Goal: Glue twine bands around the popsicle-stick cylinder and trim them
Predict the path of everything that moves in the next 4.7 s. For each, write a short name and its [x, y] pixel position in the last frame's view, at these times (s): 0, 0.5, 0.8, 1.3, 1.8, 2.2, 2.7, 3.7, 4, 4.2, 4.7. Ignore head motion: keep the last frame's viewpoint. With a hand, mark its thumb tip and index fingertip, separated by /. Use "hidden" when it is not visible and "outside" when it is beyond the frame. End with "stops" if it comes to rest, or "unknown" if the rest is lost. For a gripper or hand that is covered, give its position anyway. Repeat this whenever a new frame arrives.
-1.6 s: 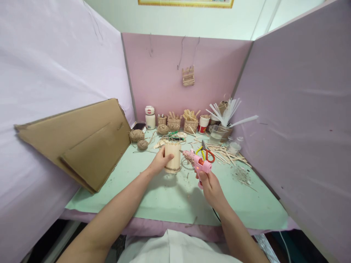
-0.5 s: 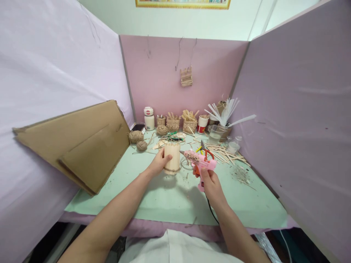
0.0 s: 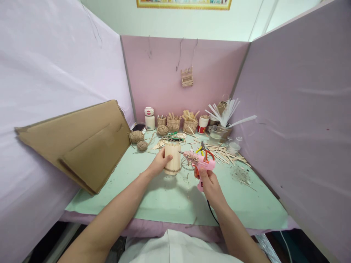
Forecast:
pink hot glue gun: [202, 164] [202, 164] [202, 164] [203, 163] [217, 173] [226, 178] [228, 182] stops
left hand: [173, 155]/[173, 148] [173, 154]/[173, 147] [173, 154]/[173, 147] [173, 155]/[173, 147] [164, 149]/[172, 148] [159, 144]/[174, 149] [160, 148]/[176, 152] [176, 156]/[174, 148] [177, 156]/[175, 147] [178, 156]/[174, 148] [175, 153]/[173, 147]

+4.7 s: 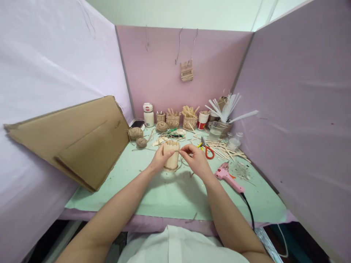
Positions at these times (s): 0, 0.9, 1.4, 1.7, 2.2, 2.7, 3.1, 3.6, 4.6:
popsicle-stick cylinder: [172, 156] [174, 160] [173, 160] [173, 160] [174, 160] [174, 161] [175, 161] [170, 148] [168, 153]
pink hot glue gun: [227, 178] [227, 178] [227, 178] [227, 178] [227, 178] [227, 178] [227, 178] [227, 178] [223, 170]
thick twine strand: [182, 154] [192, 175] [192, 174] [196, 174] [196, 172] [197, 173] [197, 173] [182, 160] [168, 181]
left hand: [175, 149]/[173, 144] [172, 148]/[177, 146] [176, 151]/[174, 147] [176, 151]/[175, 147] [173, 149]/[178, 148] [175, 150]/[178, 148] [174, 148]/[178, 148] [169, 147]/[170, 138] [162, 155]/[170, 143]
right hand: [180, 151]/[181, 153] [181, 151]/[184, 154] [180, 153]/[183, 155] [182, 152]/[184, 154] [182, 152]/[184, 154] [181, 152]/[184, 154] [182, 151]/[185, 154] [183, 164]/[181, 159] [225, 172]/[232, 178]

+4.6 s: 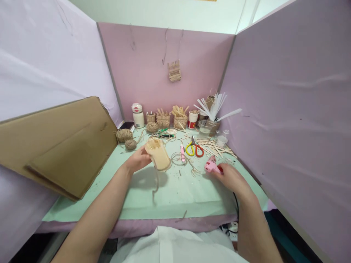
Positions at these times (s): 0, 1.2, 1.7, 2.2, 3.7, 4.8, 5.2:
popsicle-stick cylinder: [158, 154] [164, 162] stops
long translucent glue stick: hidden hidden hidden [232, 83] hidden [178, 119] [171, 137]
thick twine strand: [157, 183] [172, 181] stops
left hand: [150, 156]/[158, 144] [151, 146]/[160, 139] [148, 140]/[155, 139] [150, 140]/[154, 140] [144, 143]/[148, 145] [148, 132]/[159, 134] [168, 144]/[171, 147]
right hand: [213, 169]/[219, 174] [226, 113]/[226, 114] unknown

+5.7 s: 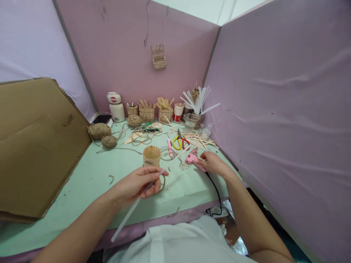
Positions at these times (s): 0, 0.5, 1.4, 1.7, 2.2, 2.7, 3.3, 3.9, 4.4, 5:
pink hot glue gun: [194, 159] [206, 146] [196, 144] [196, 145] [195, 145] [197, 145] [185, 153] [181, 156] [177, 159] [174, 166]
long translucent glue stick: [137, 202] [149, 207] [159, 201] [163, 203] [163, 202] [169, 202] [150, 211] [142, 215] [145, 218] [147, 222]
left hand: [163, 174]/[167, 176] [176, 177]/[180, 180] [176, 180]/[180, 180] [177, 183]/[182, 182] [175, 181]/[181, 181] [177, 189]/[183, 187] [173, 176]/[177, 181] [168, 177]/[171, 183] [171, 179]/[168, 163] [170, 186]/[169, 170]
right hand: [196, 161]/[201, 161] [204, 149]/[206, 149] [196, 149]/[197, 148] [196, 149]/[197, 148] [194, 149]/[196, 150] [194, 151]/[197, 146] [188, 161]/[188, 153] [184, 164]/[184, 157] [182, 167]/[181, 160] [180, 174]/[178, 165]

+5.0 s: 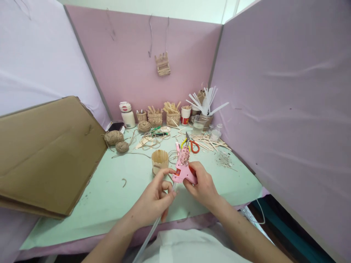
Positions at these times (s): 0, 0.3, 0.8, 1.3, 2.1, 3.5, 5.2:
popsicle-stick cylinder: [160, 161] [160, 161] [160, 161] [160, 161] [160, 161] [162, 155] [156, 155]
pink hot glue gun: [184, 169] [184, 169] [182, 167] [181, 167] [189, 153] [203, 150] [190, 161]
long translucent glue stick: [155, 225] [155, 225] [161, 224] [157, 222] [157, 212] [269, 168] [255, 184]
thick twine strand: [165, 172] [165, 172] [165, 172] [165, 172] [165, 172] [167, 158] [127, 180]
left hand: [177, 190]/[177, 174] [176, 191]/[177, 172] [177, 190]/[178, 171] [175, 188]/[177, 173] [174, 182]/[173, 172] [166, 157]/[163, 146] [140, 144]/[154, 141]
right hand: [188, 178]/[186, 169] [189, 178]/[185, 169] [187, 175]/[184, 167] [185, 176]/[183, 168] [191, 160]/[192, 155] [201, 154]/[194, 156] [189, 166]/[179, 172]

